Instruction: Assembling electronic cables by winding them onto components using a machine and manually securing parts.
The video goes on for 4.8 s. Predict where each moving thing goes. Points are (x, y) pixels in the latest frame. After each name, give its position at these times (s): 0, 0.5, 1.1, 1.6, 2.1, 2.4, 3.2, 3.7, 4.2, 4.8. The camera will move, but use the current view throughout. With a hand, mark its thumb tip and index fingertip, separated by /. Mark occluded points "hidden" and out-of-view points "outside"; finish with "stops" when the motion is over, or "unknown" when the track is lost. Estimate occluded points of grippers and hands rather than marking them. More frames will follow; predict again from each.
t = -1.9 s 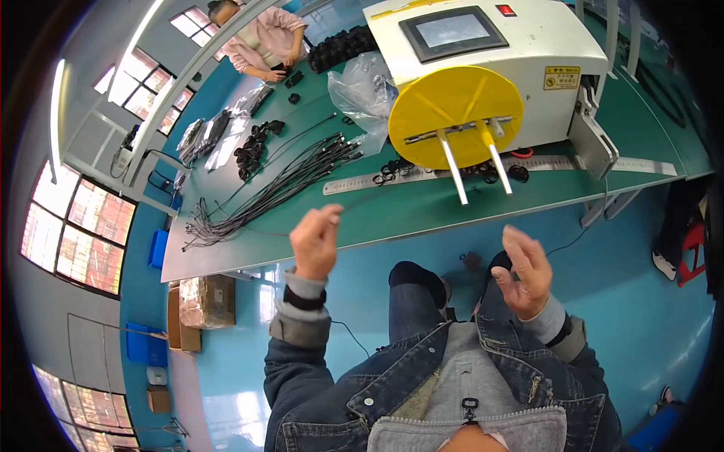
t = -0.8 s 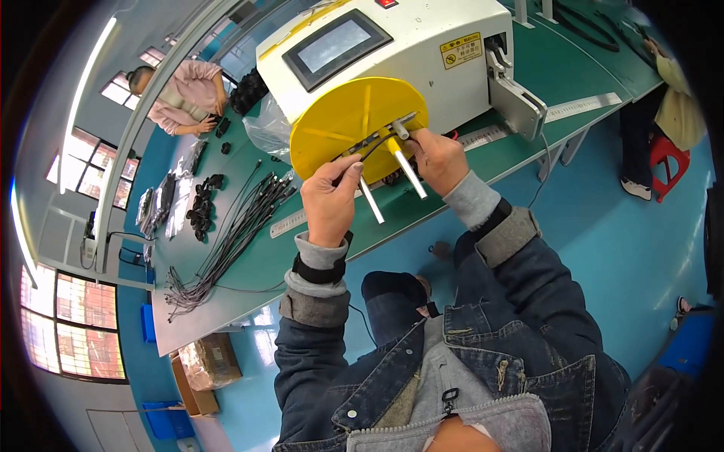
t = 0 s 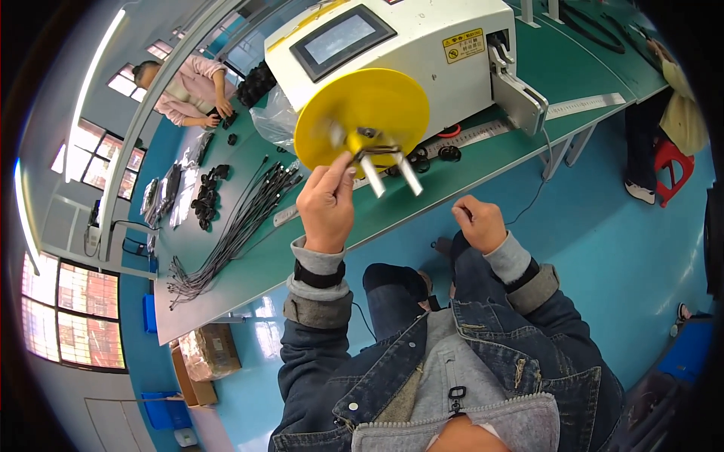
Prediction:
black cable: (371, 153) (379, 154) (395, 151) (393, 155) (404, 153) (428, 195) (433, 274) (423, 259) (399, 231) (380, 226)
left hand: (352, 170)/(348, 157) (366, 186)/(360, 171) (393, 168)/(378, 149) (395, 167)/(375, 157) (407, 164)/(387, 161) (429, 212)/(410, 211) (444, 296)/(439, 282) (436, 281)/(434, 275) (412, 245)/(420, 231) (400, 234)/(396, 218)
right hand: (456, 210)/(459, 208) (454, 217)/(456, 216) (416, 171)/(424, 141) (398, 178)/(403, 129) (393, 162)/(407, 146) (415, 206)/(430, 189) (428, 270)/(431, 260) (432, 265)/(423, 247) (420, 162)/(424, 159) (407, 225)/(404, 232)

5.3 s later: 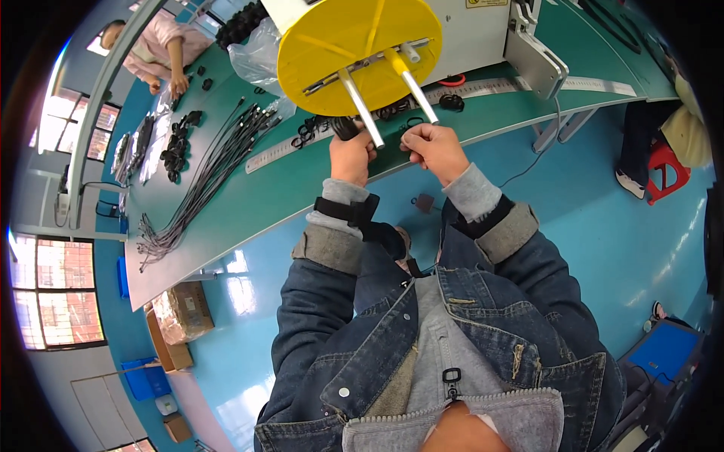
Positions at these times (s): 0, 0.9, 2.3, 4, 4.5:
black cable: (345, 129) (372, 192) (434, 259) (120, 120) (120, 120)
small black elastic band: (405, 144) (411, 191) hidden hidden hidden
left hand: (373, 130)/(365, 125) (397, 195)/(401, 181) (402, 187)/(423, 216) (223, 154)/(218, 142) (207, 168)/(205, 163)
right hand: (402, 135)/(401, 139) (414, 195)/(398, 190) (417, 206)/(420, 192) (422, 221)/(421, 220) (418, 223)/(418, 222)

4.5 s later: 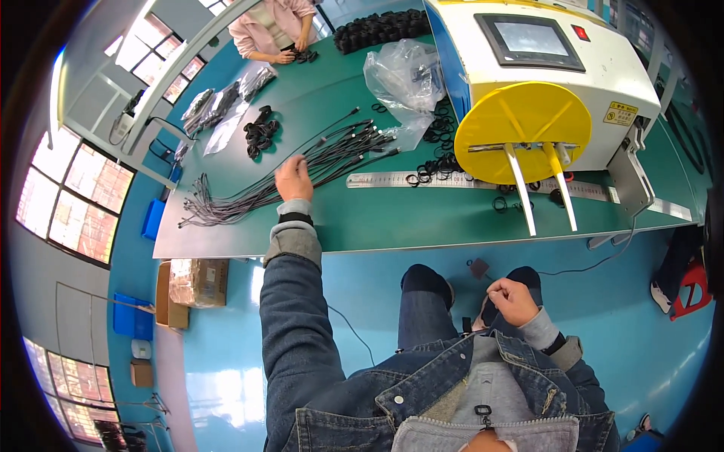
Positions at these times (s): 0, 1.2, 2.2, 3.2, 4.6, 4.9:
black cable: (296, 165) (513, 155) (531, 172) (537, 172) (518, 293) (491, 297)
left hand: (306, 164)/(306, 159) (504, 164)/(502, 156) (498, 193)/(497, 177) (531, 191)/(523, 156) (521, 309)/(527, 284) (498, 321)/(499, 316)
right hand: (492, 295)/(491, 294) (547, 166)/(553, 164) (543, 257)/(542, 253) (538, 200)/(570, 160) (520, 287)/(522, 276) (493, 295)/(499, 286)

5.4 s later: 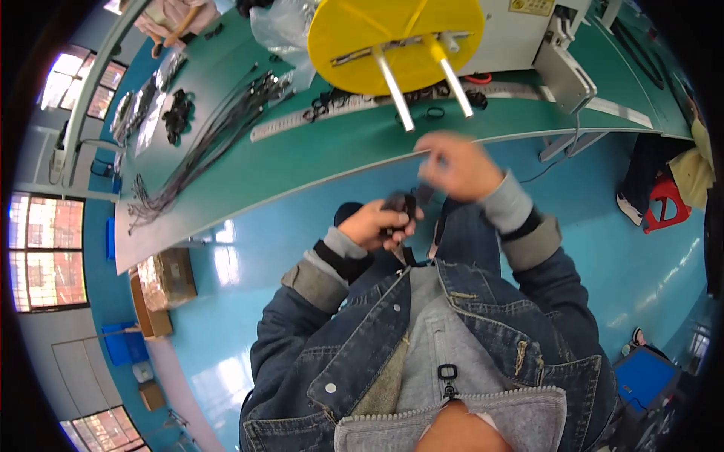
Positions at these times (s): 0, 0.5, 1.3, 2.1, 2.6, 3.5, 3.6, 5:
black cable: (398, 210) (375, 197) (414, 228) (444, 231) (449, 232) (446, 229) (446, 230) (401, 229)
small black elastic band: (436, 113) (424, 161) (437, 211) hidden hidden hidden hidden hidden
left hand: (406, 220)/(415, 219) (389, 181)/(404, 179) (419, 214)/(424, 206) (418, 228)/(431, 215) (418, 218)/(434, 206) (408, 217)/(408, 207) (410, 217)/(410, 208) (427, 233)/(418, 206)
right hand: (427, 167)/(427, 149) (429, 158)/(427, 164) (445, 206)/(427, 199) (422, 221)/(421, 192) (437, 197)/(432, 190) (437, 199)/(435, 196) (437, 199)/(435, 196) (405, 216)/(409, 190)

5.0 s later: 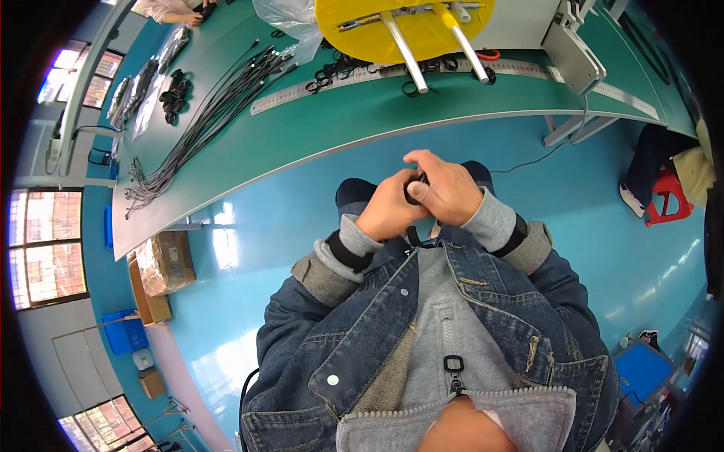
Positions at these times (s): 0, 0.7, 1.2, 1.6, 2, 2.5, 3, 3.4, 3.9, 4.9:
black cable: (415, 189) (347, 168) (338, 160) (241, 110) (144, 45) (144, 45) (144, 45) hidden hidden hidden
black cable: hidden hidden hidden hidden hidden (227, 112) (198, 140) (266, 169) (416, 32) (405, 27)
left hand: (434, 207)/(424, 179) (367, 138)/(401, 143) (362, 139)/(397, 149) (281, 114)/(311, 117) (217, 65)/(213, 64) (235, 96)/(233, 96) (229, 141)/(225, 128) (391, 156)/(401, 132) (410, 36)/(405, 31) (365, 46)/(358, 30)
right hand: (412, 187)/(416, 161) (383, 210)/(370, 140) (382, 201)/(376, 142) (420, 197)/(415, 154) (426, 197)/(422, 177) (428, 196)/(423, 182) (436, 177)/(435, 144) (476, 133)/(477, 107) (462, 44)/(467, 36) (488, 165)/(489, 163)

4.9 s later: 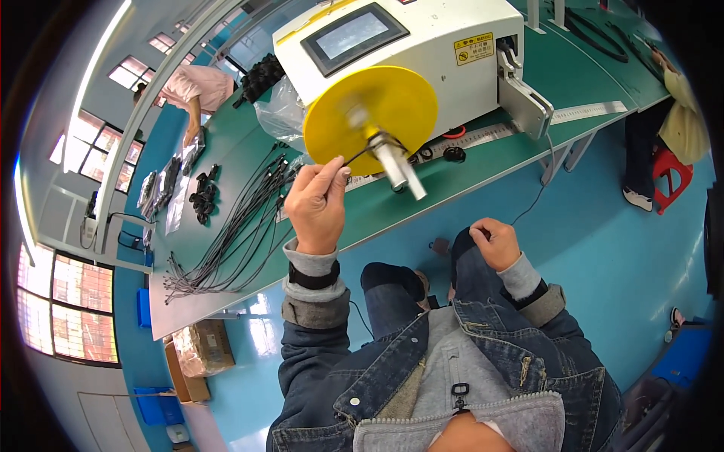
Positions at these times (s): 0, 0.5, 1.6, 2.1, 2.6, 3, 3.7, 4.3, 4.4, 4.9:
black cable: (371, 147) (386, 151) (397, 148) (417, 157) (433, 218) (413, 262) (430, 267) (416, 266) (408, 262) (369, 224)
left hand: (346, 171)/(339, 159) (379, 183)/(372, 171) (394, 170)/(368, 135) (411, 174)/(397, 165) (426, 238)/(420, 205) (417, 254)/(427, 256) (440, 280)/(437, 278) (430, 281)/(429, 276) (423, 278)/(423, 270) (382, 220)/(387, 213)
right hand: (475, 231)/(476, 229) (471, 228)/(471, 227) (411, 174)/(414, 121) (409, 166)/(412, 149) (435, 211)/(432, 201) (423, 243)/(425, 232) (431, 265)/(429, 251) (423, 268)/(415, 253) (419, 248)/(411, 234) (407, 179)/(410, 178)

